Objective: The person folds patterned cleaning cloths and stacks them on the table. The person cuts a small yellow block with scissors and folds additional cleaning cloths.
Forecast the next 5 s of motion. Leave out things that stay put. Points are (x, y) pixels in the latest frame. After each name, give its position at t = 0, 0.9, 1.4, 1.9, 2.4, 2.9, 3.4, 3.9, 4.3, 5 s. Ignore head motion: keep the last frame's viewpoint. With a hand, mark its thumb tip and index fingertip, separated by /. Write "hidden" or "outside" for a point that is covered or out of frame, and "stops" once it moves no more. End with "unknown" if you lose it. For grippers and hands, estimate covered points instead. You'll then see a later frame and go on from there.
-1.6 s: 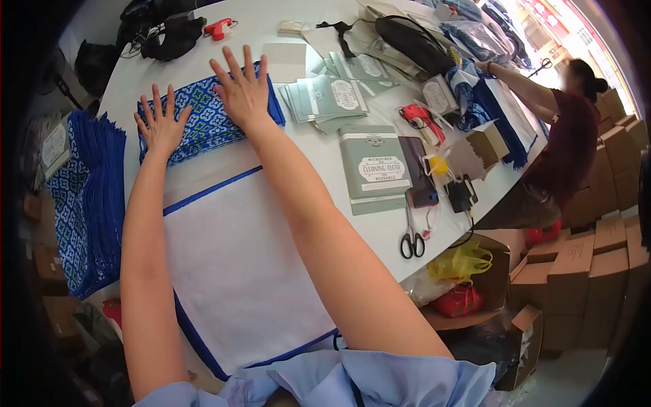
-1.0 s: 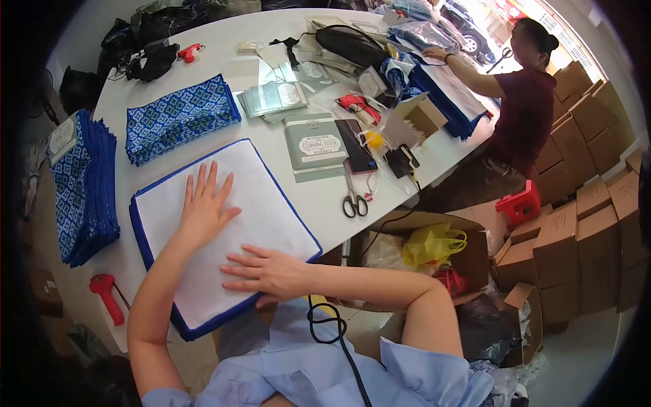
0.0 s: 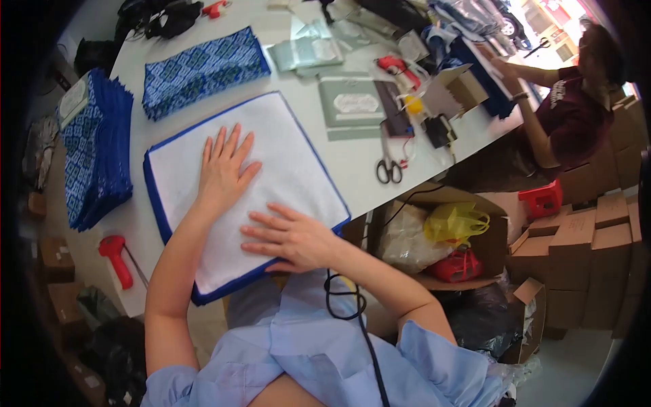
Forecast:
small yellow block: (412, 104) (412, 104) (412, 104) (412, 104) (412, 104) (412, 104) (412, 104) (412, 104) (412, 102) (342, 90)
right hand: (272, 269)/(247, 245) (274, 270)/(248, 246) (273, 270)/(248, 245) (272, 272)/(248, 254) (269, 272)/(243, 251) (274, 271)/(248, 249) (369, 147)/(366, 135) (408, 108)/(420, 95) (413, 105)/(423, 96) (423, 59)/(416, 32)

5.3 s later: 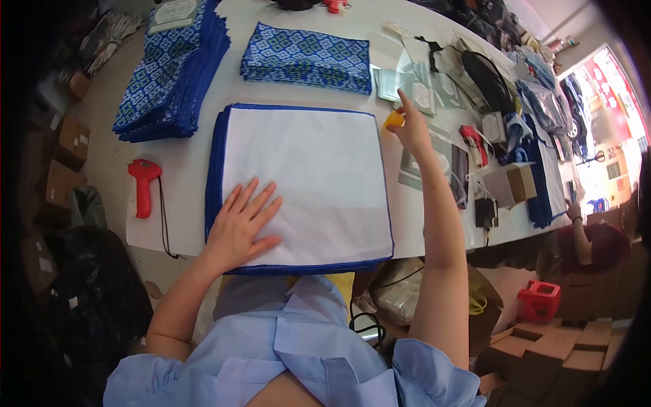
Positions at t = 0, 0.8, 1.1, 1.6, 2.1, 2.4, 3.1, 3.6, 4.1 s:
stack of white, blue-edged cloths: (302, 188) (288, 194) (284, 204) (279, 211) (291, 235) stops
blue patterned cloth with white back: (307, 185) (307, 185) (307, 185) (307, 185) (291, 166) (289, 164) (294, 166) (302, 173) (306, 156)
left hand: (278, 239)/(278, 200) (242, 181)/(229, 150) (226, 202)/(205, 173) (271, 257)/(279, 249) (222, 244)/(226, 234) (212, 236)/(216, 231) (181, 228)/(183, 220) (220, 152)/(222, 146) (230, 126)/(232, 121)
right hand: (391, 128)/(400, 91) (322, 279)/(300, 248) (332, 267)/(315, 251) (370, 164)/(338, 153) (359, 248)/(351, 235) (370, 235)/(363, 229) (408, 239)/(406, 234) (387, 166)/(388, 160) (372, 143)/(376, 129)

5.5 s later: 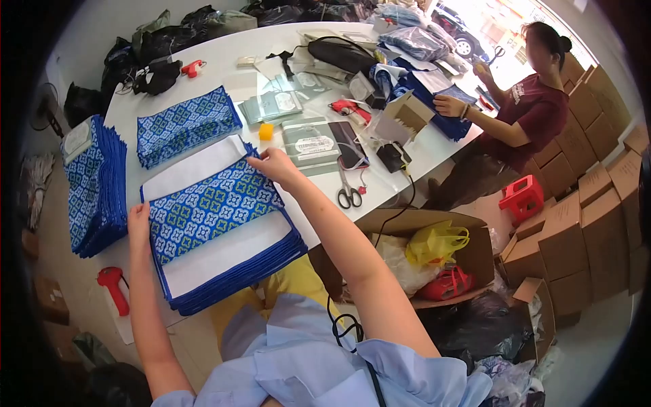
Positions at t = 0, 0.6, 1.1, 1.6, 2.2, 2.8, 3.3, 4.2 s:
blue patterned cloth with white back: (212, 209) (205, 196) (205, 200) (204, 206) stops
left hand: (145, 203)/(145, 207) (139, 200)/(138, 200) (150, 204)/(145, 205) (151, 203)/(148, 209) (148, 203)/(145, 204) (148, 193)/(143, 193) (147, 194)/(142, 198) (163, 239)/(152, 231)
right hand: (248, 160)/(261, 161) (257, 161)/(264, 160) (256, 171)/(262, 170) (253, 170)/(258, 165) (252, 170)/(258, 166) (267, 158)/(273, 157) (265, 165)/(277, 167) (264, 173)/(276, 174)

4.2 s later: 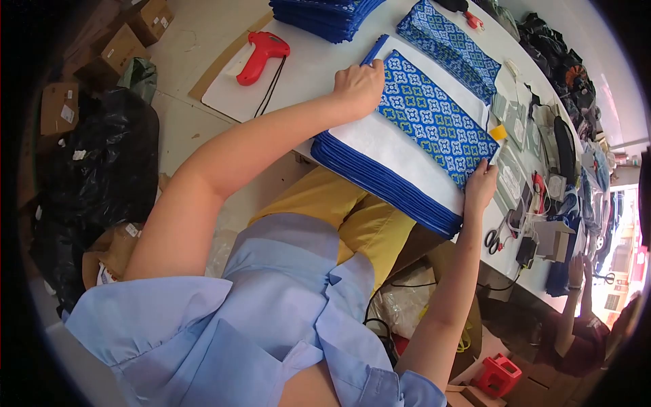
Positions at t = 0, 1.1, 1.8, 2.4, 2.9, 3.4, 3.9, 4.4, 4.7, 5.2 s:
small yellow block: (497, 132) (500, 132) (549, 141) (499, 139) stops
blue patterned cloth with white back: (435, 117) (434, 122) (436, 124) (433, 123) (433, 123) (431, 120) (474, 41) (457, 44) (453, 48) (453, 48)
left hand: (371, 86)/(369, 71) (377, 83)/(371, 78) (377, 82)/(372, 79) (378, 78)/(370, 74) (383, 78)/(370, 69) (384, 64)/(376, 62) outside (418, 12)/(415, 7) (444, 15)/(440, 2) unknown
right hand: (485, 158)/(484, 167) (497, 136)/(523, 124) (546, 143)/(564, 161) (503, 173)/(500, 177) (480, 175)/(484, 169) (490, 159)/(492, 161) (517, 73)/(522, 75) (492, 76)/(500, 74) (483, 53)/(496, 45) unknown

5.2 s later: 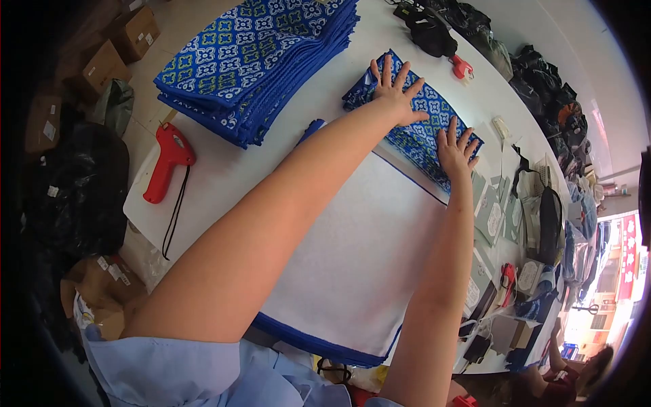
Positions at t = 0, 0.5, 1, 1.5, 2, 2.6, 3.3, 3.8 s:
blue patterned cloth with white back: (348, 249) (348, 249) (346, 267) (342, 277) (346, 295) (326, 304) (362, 232) (364, 240)

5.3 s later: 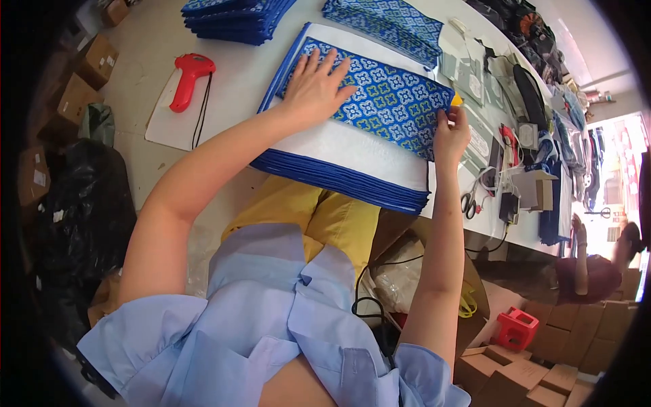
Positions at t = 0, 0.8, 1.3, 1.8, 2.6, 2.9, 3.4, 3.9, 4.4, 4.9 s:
blue patterned cloth with white back: (374, 97) (369, 96) (425, 19) (389, 10) stops
left hand: (353, 88)/(347, 58) (318, 64)/(306, 62) outside outside outside (378, 6)/outside (367, 115)/(376, 92) (317, 141)/(335, 131) (271, 133)/(288, 127) (263, 132)/(282, 123)
right hand: (443, 112)/(447, 111) (441, 121)/(437, 126) (489, 53)/(486, 56) (437, 31)/(443, 34) (412, 19)/(420, 11) (348, 148)/(345, 105) (380, 186)/(378, 167) (400, 160)/(400, 152) (436, 119)/(411, 119) (437, 131)/(432, 109)

